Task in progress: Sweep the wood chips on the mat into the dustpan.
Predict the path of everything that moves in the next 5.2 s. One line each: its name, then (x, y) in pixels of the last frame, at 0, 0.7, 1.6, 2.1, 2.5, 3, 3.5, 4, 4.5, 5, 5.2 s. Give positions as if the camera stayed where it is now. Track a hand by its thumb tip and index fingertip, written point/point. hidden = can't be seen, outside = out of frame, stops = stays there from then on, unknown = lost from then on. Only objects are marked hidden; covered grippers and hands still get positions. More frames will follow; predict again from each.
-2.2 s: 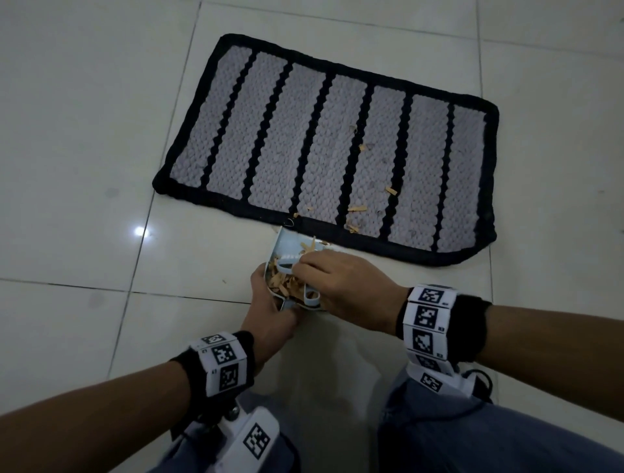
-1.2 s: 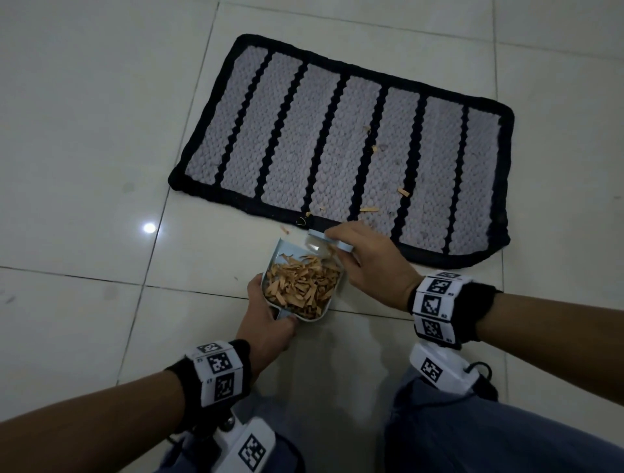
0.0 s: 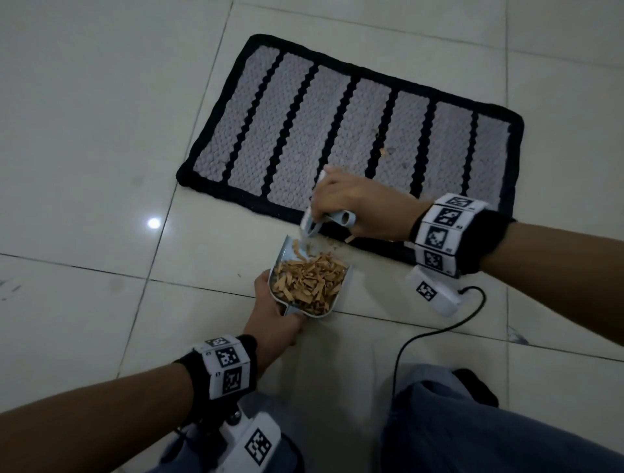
small light blue dustpan: (308, 278) (308, 278) (292, 286) (309, 280) (327, 279) (335, 271) (343, 269) stops
small light blue hand broom: (317, 216) (342, 227) (329, 220) (353, 221) (355, 233) (392, 184) (392, 181) (409, 131) (381, 192) (383, 205) (374, 235)
pile of brown wood chips: (308, 282) (308, 282) (292, 290) (309, 284) (327, 283) (335, 274) (343, 271) stops
left hand: (308, 310)/(281, 272) (306, 311)/(283, 272) (296, 315)/(267, 278) (312, 306)/(283, 270) (327, 304)/(301, 268) (327, 306)/(310, 268) (339, 308)/(317, 265) (336, 308)/(318, 267) stops
right hand: (339, 216)/(323, 224) (346, 221)/(341, 220) (334, 219)/(338, 220) (359, 223)/(354, 218) (360, 232)/(355, 226) (402, 184)/(396, 172) (394, 183)/(390, 175) (406, 138)/(400, 128) (394, 196)/(374, 186) (395, 218)/(383, 193) (382, 253)/(373, 219)

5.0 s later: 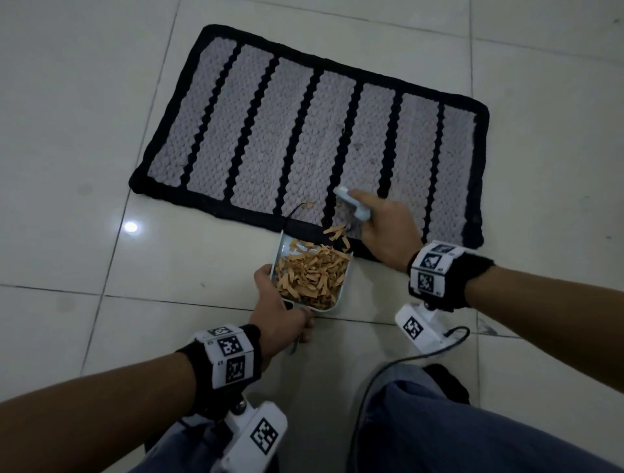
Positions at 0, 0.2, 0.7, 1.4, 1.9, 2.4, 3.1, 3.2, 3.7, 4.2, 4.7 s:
small light blue hand broom: (351, 205) (342, 237) (341, 216) (321, 222) (311, 226) (334, 196) (314, 197) (317, 208) (343, 203) (312, 179) (318, 243)
right hand: (363, 218)/(351, 192) (352, 254)/(341, 219) (348, 226)/(344, 200) (334, 236)/(320, 204) (322, 237)/(307, 217) (335, 199)/(325, 200) (324, 203)/(324, 210) (329, 212)/(324, 218) (346, 204)/(333, 201) (323, 184)/(317, 190) (321, 249)/(309, 239)

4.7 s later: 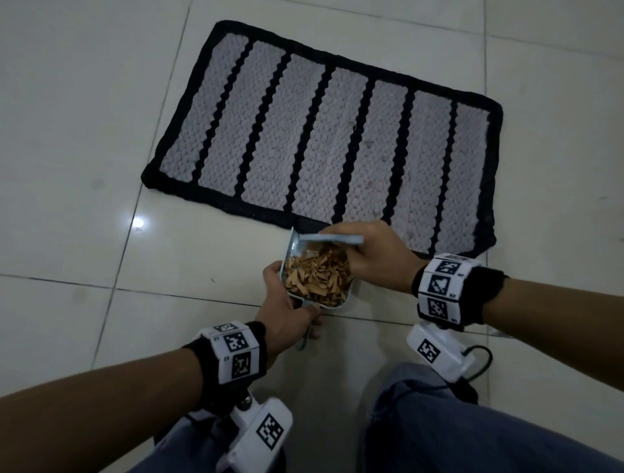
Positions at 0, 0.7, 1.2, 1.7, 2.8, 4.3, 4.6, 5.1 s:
small light blue dustpan: (318, 270) (316, 273) (301, 286) (297, 284) (299, 271) (282, 277) (288, 273) (283, 276)
small light blue hand broom: (329, 240) (363, 196) (396, 209) (352, 215) (295, 213) (284, 253) (329, 197) (296, 241)
pile of brown wood chips: (318, 275) (316, 276) (301, 289) (297, 288) (298, 274) (281, 283) (288, 278) (282, 281)
left hand: (314, 307)/(294, 268) (306, 311)/(288, 267) (292, 320)/(275, 273) (289, 313)/(272, 269) (297, 298)/(273, 259) (286, 299)/(264, 254) (281, 300)/(262, 257) (280, 298)/(258, 253)
right hand: (332, 247)/(320, 236) (364, 189)/(355, 191) (392, 202)/(395, 222) (344, 219)/(354, 220) (297, 217)/(300, 218) (286, 253)/(284, 248) (335, 198)/(335, 202) (303, 250)/(297, 234)

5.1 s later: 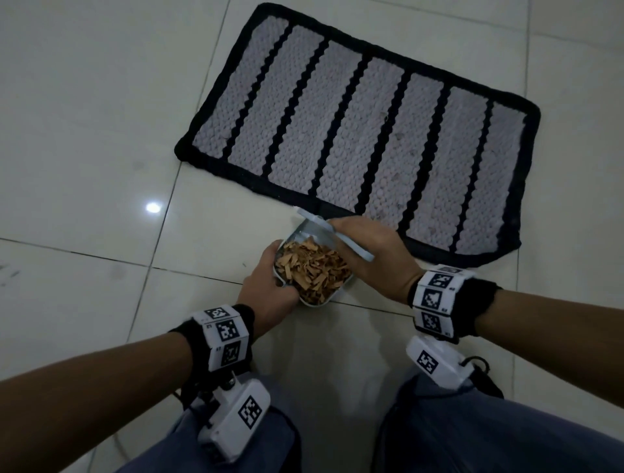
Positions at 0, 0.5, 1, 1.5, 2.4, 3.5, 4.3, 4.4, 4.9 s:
small light blue dustpan: (313, 264) (313, 264) (306, 266) (305, 267) (294, 265) (288, 268) (295, 264) stops
small light blue hand broom: (330, 230) (338, 238) (309, 249) (302, 229) (343, 178) (280, 254) (324, 206) (310, 212) (331, 190)
pile of brown wood chips: (312, 269) (313, 270) (305, 273) (305, 270) (294, 269) (286, 276) (295, 268) stops
left hand: (311, 285)/(288, 240) (311, 286)/(286, 238) (304, 282)/(289, 241) (300, 287)/(277, 244) (291, 292)/(265, 246) (292, 283)/(276, 243) (287, 283)/(268, 239) stops
right hand: (336, 239)/(330, 223) (343, 249)/(338, 228) (325, 265)/(312, 240) (319, 243)/(306, 221) (350, 178)/(347, 175) (300, 273)/(285, 242) (332, 208)/(329, 208) (320, 213)/(315, 211) (336, 190)/(332, 186)

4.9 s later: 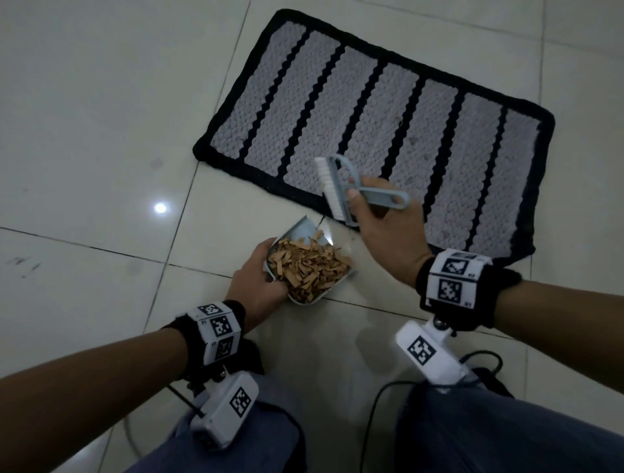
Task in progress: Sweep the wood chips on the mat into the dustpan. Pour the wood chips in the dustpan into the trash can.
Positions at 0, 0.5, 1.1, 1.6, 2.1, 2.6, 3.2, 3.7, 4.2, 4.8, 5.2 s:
small light blue dustpan: (308, 262) (309, 260) (364, 271) (477, 241) outside outside outside outside outside outside outside
small light blue hand broom: (348, 191) (359, 194) (427, 203) (568, 213) outside outside outside outside outside outside outside
pile of brown wood chips: (308, 266) (309, 265) (365, 278) (484, 245) outside outside outside outside hidden hidden hidden
left hand: (300, 281)/(286, 240) (302, 281)/(290, 238) (341, 296)/(345, 246) (449, 260)/(466, 213) outside outside outside outside outside outside outside
right hand: (353, 191)/(349, 188) (362, 191)/(360, 188) (441, 197)/(434, 197) (610, 205)/(598, 203) outside outside outside outside outside outside outside

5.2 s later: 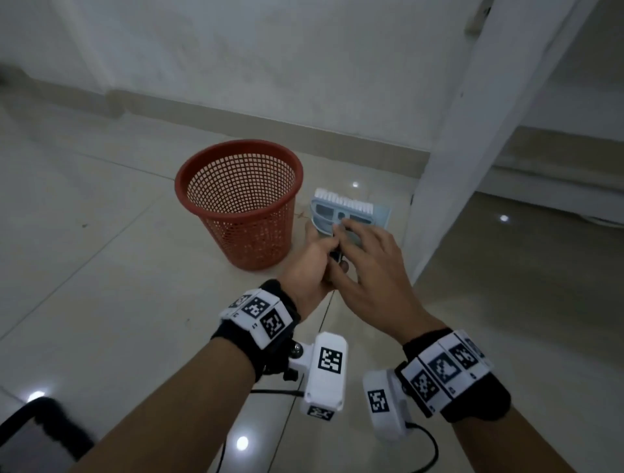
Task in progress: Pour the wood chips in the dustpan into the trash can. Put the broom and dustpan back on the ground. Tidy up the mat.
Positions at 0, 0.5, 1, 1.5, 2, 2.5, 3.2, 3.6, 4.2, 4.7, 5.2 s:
small light blue dustpan: (349, 218) (362, 271) (363, 278) (351, 278) (349, 282) (349, 282) hidden hidden hidden hidden hidden
small light blue hand broom: (342, 213) (361, 271) (362, 278) (350, 278) (347, 282) (347, 282) hidden hidden hidden hidden hidden
gray mat with black stripes: (34, 444) (34, 444) (34, 444) (34, 444) (34, 444) (34, 444) outside outside outside outside outside
left hand: (343, 240)/(346, 219) (350, 307)/(353, 272) (345, 312)/(340, 289) (293, 346)/(296, 326) (251, 372)/(259, 344) outside outside outside outside outside outside
right hand: (329, 258)/(333, 227) (342, 317)/(349, 295) (348, 318)/(347, 320) (335, 313)/(336, 318) (252, 326)/(251, 333) outside outside outside outside outside outside

